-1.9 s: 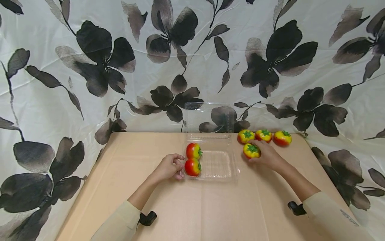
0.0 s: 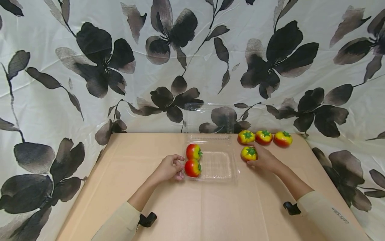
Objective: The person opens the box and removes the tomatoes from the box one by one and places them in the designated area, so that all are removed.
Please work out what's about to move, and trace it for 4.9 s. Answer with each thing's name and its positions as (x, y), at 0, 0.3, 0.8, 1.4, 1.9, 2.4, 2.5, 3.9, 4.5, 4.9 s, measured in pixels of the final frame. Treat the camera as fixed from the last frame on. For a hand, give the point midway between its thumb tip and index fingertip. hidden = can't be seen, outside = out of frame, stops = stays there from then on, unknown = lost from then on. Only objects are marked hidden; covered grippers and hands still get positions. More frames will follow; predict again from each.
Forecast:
right hand: (247, 153) (248, 154) (247, 153) (247, 153) (249, 152) (244, 151) (240, 151) (198, 167) (191, 167) (189, 168)

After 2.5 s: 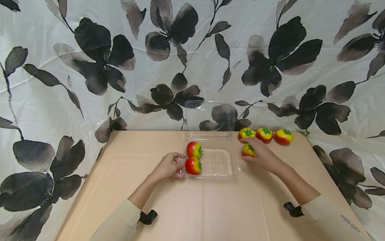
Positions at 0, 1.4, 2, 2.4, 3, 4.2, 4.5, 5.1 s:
red and yellow tomato: (193, 166) (193, 166) (193, 166) (193, 165) (193, 165) (197, 165) (199, 165) (203, 164)
right hand: (241, 150) (199, 166) (192, 166) (189, 166) (188, 165) (192, 164) (194, 165) (198, 165)

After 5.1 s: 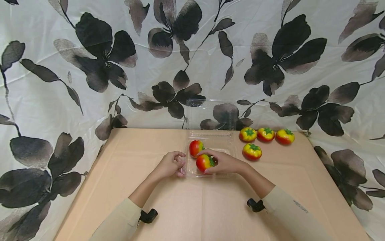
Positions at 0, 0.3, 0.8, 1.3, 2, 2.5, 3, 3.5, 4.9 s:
red and yellow tomato: (205, 163) (210, 163) (223, 162) (237, 161) (253, 159) (263, 154) (274, 152) (276, 152) (272, 153)
right hand: (200, 164) (205, 163) (218, 164) (232, 163) (250, 159) (260, 153) (270, 151) (273, 152) (269, 151)

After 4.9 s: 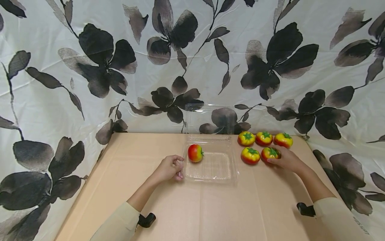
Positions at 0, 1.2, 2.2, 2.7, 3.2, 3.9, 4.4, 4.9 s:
right hand: (267, 154) (267, 154) (262, 149) (245, 150) (224, 151) (208, 152) (200, 153) (196, 152)

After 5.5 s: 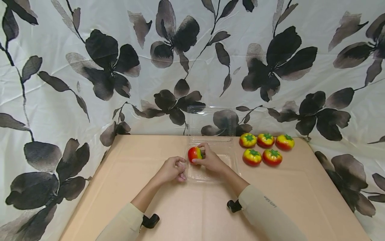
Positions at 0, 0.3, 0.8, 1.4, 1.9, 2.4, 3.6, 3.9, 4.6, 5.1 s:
red and yellow tomato: (196, 155) (196, 155) (196, 155) (197, 154) (200, 154) (205, 153) (235, 147) (245, 147) (271, 143) (285, 144)
right hand: (193, 154) (193, 154) (192, 154) (193, 154) (194, 154) (199, 152) (230, 147) (240, 145) (266, 142) (279, 142)

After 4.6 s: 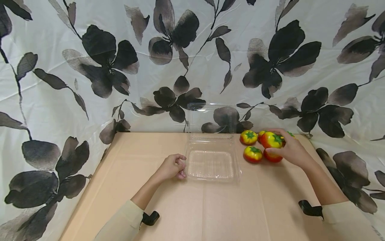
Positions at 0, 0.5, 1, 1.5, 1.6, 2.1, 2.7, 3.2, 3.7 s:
red and yellow tomato: (272, 141) (286, 141) (295, 146) (296, 149) (295, 151) (293, 154) stops
right hand: (267, 140) (280, 140) (290, 145) (292, 149) (291, 151) stops

